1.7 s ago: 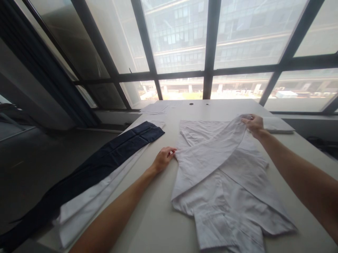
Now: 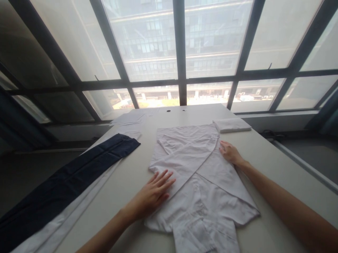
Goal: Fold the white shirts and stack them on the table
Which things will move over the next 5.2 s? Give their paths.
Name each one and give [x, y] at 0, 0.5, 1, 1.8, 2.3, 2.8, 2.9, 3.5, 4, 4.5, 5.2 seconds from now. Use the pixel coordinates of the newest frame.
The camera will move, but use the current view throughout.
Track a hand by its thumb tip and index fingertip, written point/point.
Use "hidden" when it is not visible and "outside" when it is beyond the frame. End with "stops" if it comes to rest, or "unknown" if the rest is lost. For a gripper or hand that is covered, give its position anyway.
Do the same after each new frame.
left hand: [168, 195]/[177, 181] [149, 168]/[153, 162] [150, 166]/[153, 162] unknown
right hand: [221, 147]/[218, 143] [220, 149]/[219, 144] [220, 149]/[219, 144] [213, 134]/[214, 134] [208, 132]/[208, 131] [171, 166]/[168, 157] [171, 168]/[169, 158] [203, 143]/[202, 137] [174, 174]/[170, 161] [206, 145]/[205, 139] [174, 164]/[172, 154]

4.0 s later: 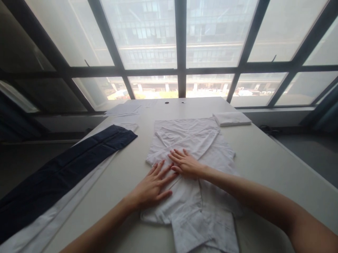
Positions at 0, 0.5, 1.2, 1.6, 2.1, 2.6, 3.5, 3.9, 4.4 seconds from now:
left hand: [172, 193]/[179, 173] [172, 194]/[178, 175] [161, 172]/[165, 159] [162, 172]/[165, 159] [167, 178]/[171, 162] [169, 181]/[175, 165] [179, 247]/[188, 225] [182, 225]/[187, 222] [178, 198]/[165, 209]
right hand: [172, 167]/[168, 154] [205, 138]/[204, 132] [172, 158]/[171, 147] [201, 135]/[200, 130] [203, 157]/[200, 147] [224, 167]/[215, 158] [243, 221]/[228, 227] [235, 227]/[233, 229] [230, 200]/[223, 186]

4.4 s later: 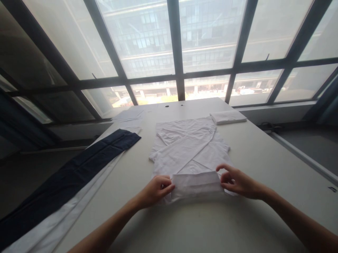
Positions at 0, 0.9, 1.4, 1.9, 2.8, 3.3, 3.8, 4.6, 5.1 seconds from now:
left hand: [177, 186]/[166, 195] [190, 221]/[195, 186] [187, 224]/[193, 189] [186, 216]/[192, 184] [185, 217]/[195, 190] [168, 167]/[173, 154] [167, 139]/[168, 134] [168, 143]/[167, 136] [164, 138]/[165, 135]
right hand: [221, 186]/[216, 175] [201, 209]/[190, 182] [208, 210]/[201, 179] [209, 186]/[200, 172] [210, 195]/[200, 189] [215, 175]/[209, 173] [205, 201]/[199, 199] [205, 197]/[197, 197] [206, 191]/[199, 187]

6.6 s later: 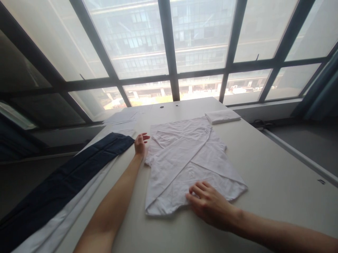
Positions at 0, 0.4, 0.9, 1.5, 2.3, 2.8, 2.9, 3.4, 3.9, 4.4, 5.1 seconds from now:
white long-sleeved shirt: [187, 157] [190, 158] [205, 162] [203, 159] [182, 161] stops
left hand: [141, 135]/[147, 134] [142, 135]/[147, 134] [166, 135]/[169, 133] [173, 140]/[175, 134] [144, 162]/[142, 154] [149, 164]/[148, 156] [149, 164]/[148, 155] unknown
right hand: [193, 205]/[191, 201] [201, 203]/[200, 205] [265, 192]/[255, 184] [247, 180]/[247, 168] [218, 149]/[212, 142] [217, 146]/[214, 138] [223, 141]/[219, 135] [218, 151]/[214, 143] [219, 148]/[215, 143] [220, 148]/[215, 143] [222, 151]/[216, 146]

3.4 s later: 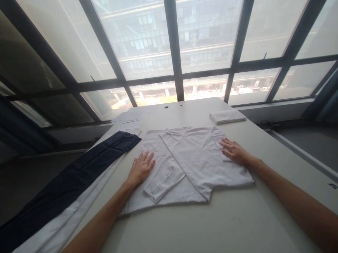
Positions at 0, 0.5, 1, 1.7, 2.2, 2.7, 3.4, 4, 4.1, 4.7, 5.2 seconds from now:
white long-sleeved shirt: [184, 159] [185, 160] [185, 160] [185, 160] [183, 160] [183, 160] [185, 149] stops
right hand: [222, 151]/[218, 143] [223, 148]/[219, 143] [224, 148]/[220, 143] [226, 151]/[220, 146] [241, 190]/[231, 180] [241, 182]/[243, 182] [222, 147]/[224, 148] [220, 148]/[219, 147] [213, 152]/[208, 149] [196, 163]/[194, 151] [215, 153]/[214, 142]

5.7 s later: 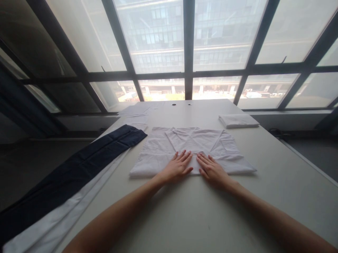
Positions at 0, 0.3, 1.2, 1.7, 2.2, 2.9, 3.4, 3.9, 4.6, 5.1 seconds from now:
left hand: [192, 169]/[193, 154] [165, 167]/[166, 154] [184, 167]/[189, 156] [193, 170]/[196, 157] stops
right hand: [200, 169]/[195, 157] [200, 169]/[195, 158] [200, 169]/[195, 158] [202, 167]/[199, 155] [209, 161]/[208, 150] [233, 162]/[233, 150] [198, 169]/[196, 154] [195, 171]/[193, 156] stops

